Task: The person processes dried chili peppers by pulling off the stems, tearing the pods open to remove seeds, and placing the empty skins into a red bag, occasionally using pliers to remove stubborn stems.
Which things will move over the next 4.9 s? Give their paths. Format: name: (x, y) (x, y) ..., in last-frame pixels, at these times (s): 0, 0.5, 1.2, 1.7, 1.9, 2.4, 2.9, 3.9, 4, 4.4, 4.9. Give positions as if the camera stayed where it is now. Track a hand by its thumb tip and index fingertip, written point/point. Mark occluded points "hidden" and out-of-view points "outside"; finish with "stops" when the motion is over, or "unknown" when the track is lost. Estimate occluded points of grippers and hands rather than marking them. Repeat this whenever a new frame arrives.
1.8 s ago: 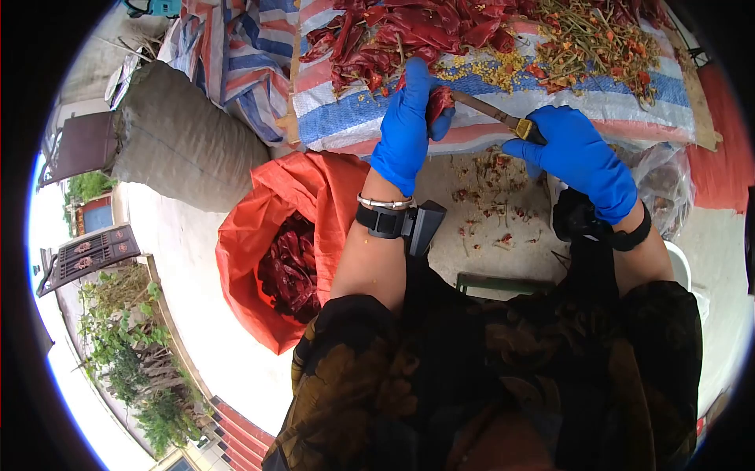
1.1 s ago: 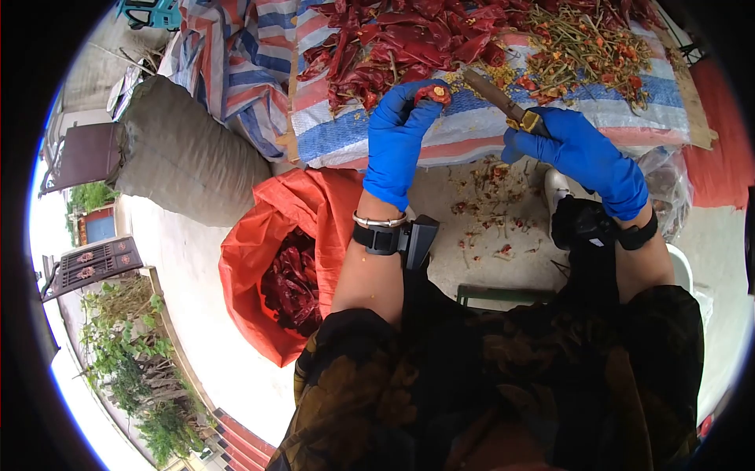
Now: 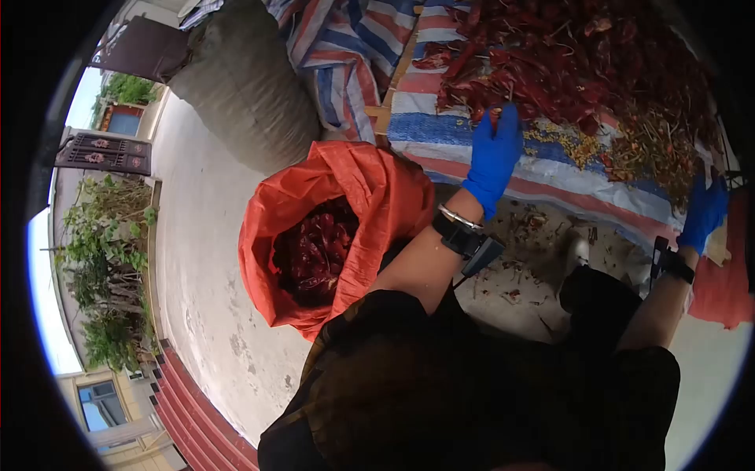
yellow and black pliers: (705, 167) (697, 191) stops
bunch of dried red chili pods: (494, 117) (486, 115) (496, 122) (483, 118) (481, 117) (524, 145) (517, 136) (535, 154) (534, 154) (517, 134) (494, 122)
long dried red chili pepper: hidden (536, 110) (536, 110) (536, 110) (542, 116) (557, 136) (550, 126) (564, 143) (562, 144) (544, 127) hidden
left hand: (507, 106)/(515, 123) (497, 102)/(509, 120) (520, 119)/(522, 114) (506, 112)/(502, 111) (511, 113)/(502, 114) (549, 148)/(535, 135) (546, 143)/(530, 122) (555, 159)/(546, 155) (556, 165)/(548, 159) (547, 145)/(541, 134) (516, 118)/(521, 121)
right hand: (703, 172)/(716, 168) (579, 129)/(570, 93) (543, 138)/(548, 103) (558, 126)/(566, 102) (555, 127)/(559, 112) (556, 135)/(551, 116) (559, 134)/(557, 117) (604, 127)/(590, 114) (637, 116)/(626, 103) (614, 114)/(600, 103) (574, 125)/(570, 99)

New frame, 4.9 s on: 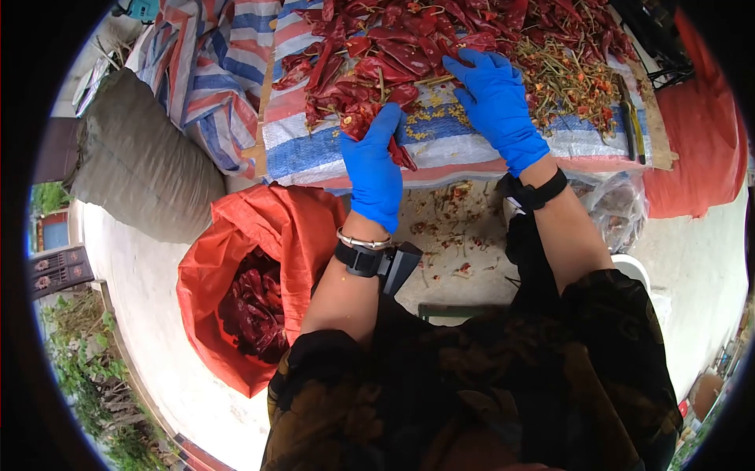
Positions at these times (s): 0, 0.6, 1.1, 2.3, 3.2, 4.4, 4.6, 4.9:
yellow and black pliers: (630, 117) (630, 117) (630, 117) (630, 117) (628, 115) (519, 143) (493, 160) (491, 166)
bunch of dried red chili pods: (363, 125) (375, 121) (404, 122) (378, 127) (394, 123) (377, 123) (378, 126) (392, 132)
long chili stem: hidden (453, 64) (451, 76) (541, 56) hidden hidden hidden hidden
left hand: (387, 111)/(394, 111) (411, 109)/(389, 85) (435, 127)/(413, 108) (395, 115)/(388, 109) (418, 106)/(410, 99) (401, 111)/(388, 95) (405, 116)/(391, 99) (402, 117)/(399, 105)
right hand: (462, 88)/(449, 62) (469, 77)/(457, 65) (454, 99)/(444, 80) (525, 64)/(532, 52) (632, 120)/(635, 120) (539, 174)/(504, 173) (504, 183)/(487, 199) (501, 186)/(487, 205)

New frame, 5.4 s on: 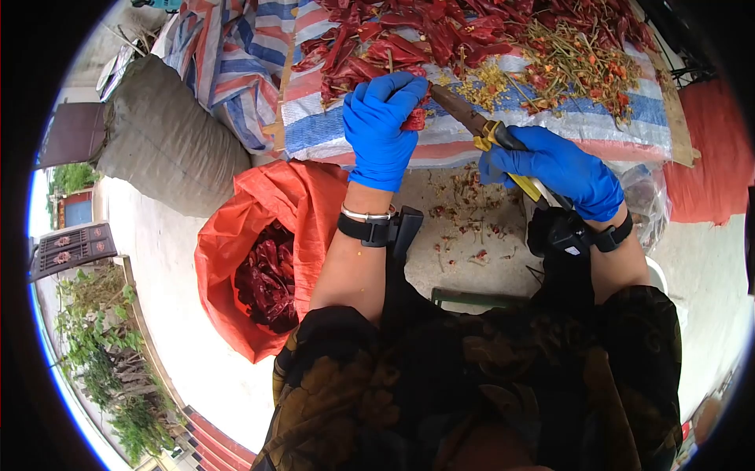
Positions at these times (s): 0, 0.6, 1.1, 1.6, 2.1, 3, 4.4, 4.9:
yellow and black pliers: (487, 133) (492, 133) (480, 138) (492, 138) (478, 138) (515, 120) (624, 85) (624, 85)
bunch of dried red chili pods: (414, 115) (373, 103) (397, 112) (403, 118) (383, 103) (388, 100) (358, 107) (366, 105)
left hand: (401, 102)/(421, 81) (380, 91)/(372, 78) (404, 102)/(408, 83) (413, 106)/(419, 87) (394, 93)/(387, 76) (385, 90)/(385, 76) (379, 91)/(381, 96) (401, 93)/(393, 79)
right hand: (496, 156)/(487, 163) (507, 154)/(492, 162) (494, 160)/(480, 172) (503, 152)/(504, 177) (493, 162)/(479, 171) (521, 142)/(518, 150) (495, 47)/(503, 42) (501, 52)/(500, 58)

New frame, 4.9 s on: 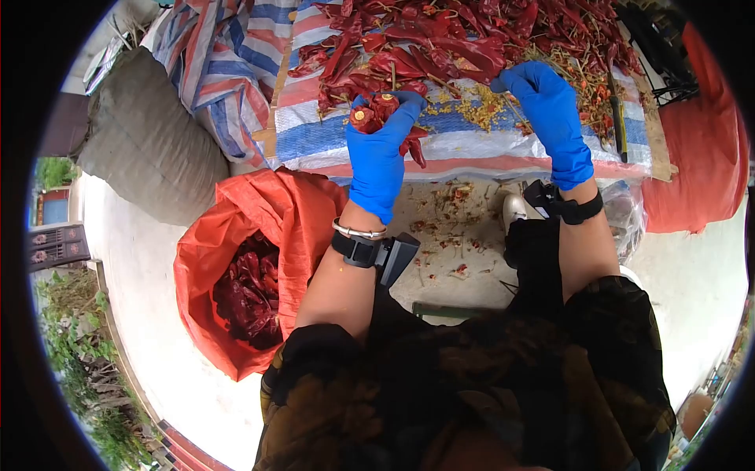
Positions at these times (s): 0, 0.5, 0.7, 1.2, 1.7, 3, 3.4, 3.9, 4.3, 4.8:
yellow and black pliers: (616, 110) (616, 110) (616, 110) (616, 110) (616, 110) (615, 77) (550, 99) (492, 166) (493, 171) (492, 177)
bunch of dried red chili pods: (375, 117) (430, 126) (446, 132) (436, 137) (434, 129) (408, 108) (417, 107) (408, 120) (409, 122) (402, 129)
dried red chili pepper: (478, 74) (457, 112) (468, 131) (456, 125) (452, 120) (417, 97) (428, 101) (413, 113) (414, 115) (411, 130)
left hand: (413, 108)/(404, 93) (464, 137)/(438, 109) (478, 144)/(450, 110) (470, 145)/(448, 119) (465, 136)/(450, 114) (441, 107)/(427, 95) (433, 109)/(432, 98) (366, 96)/(404, 97) (375, 93)/(409, 97) (405, 104)/(413, 115)
right hand: (508, 75)/(506, 81) (490, 103)/(478, 119) (471, 119)/(474, 127) (486, 97)/(466, 108) (519, 86)/(535, 62) (617, 95)/(600, 100) (588, 122)/(530, 120) (526, 185)/(497, 214) (527, 190)/(501, 219) (522, 180)/(509, 226)

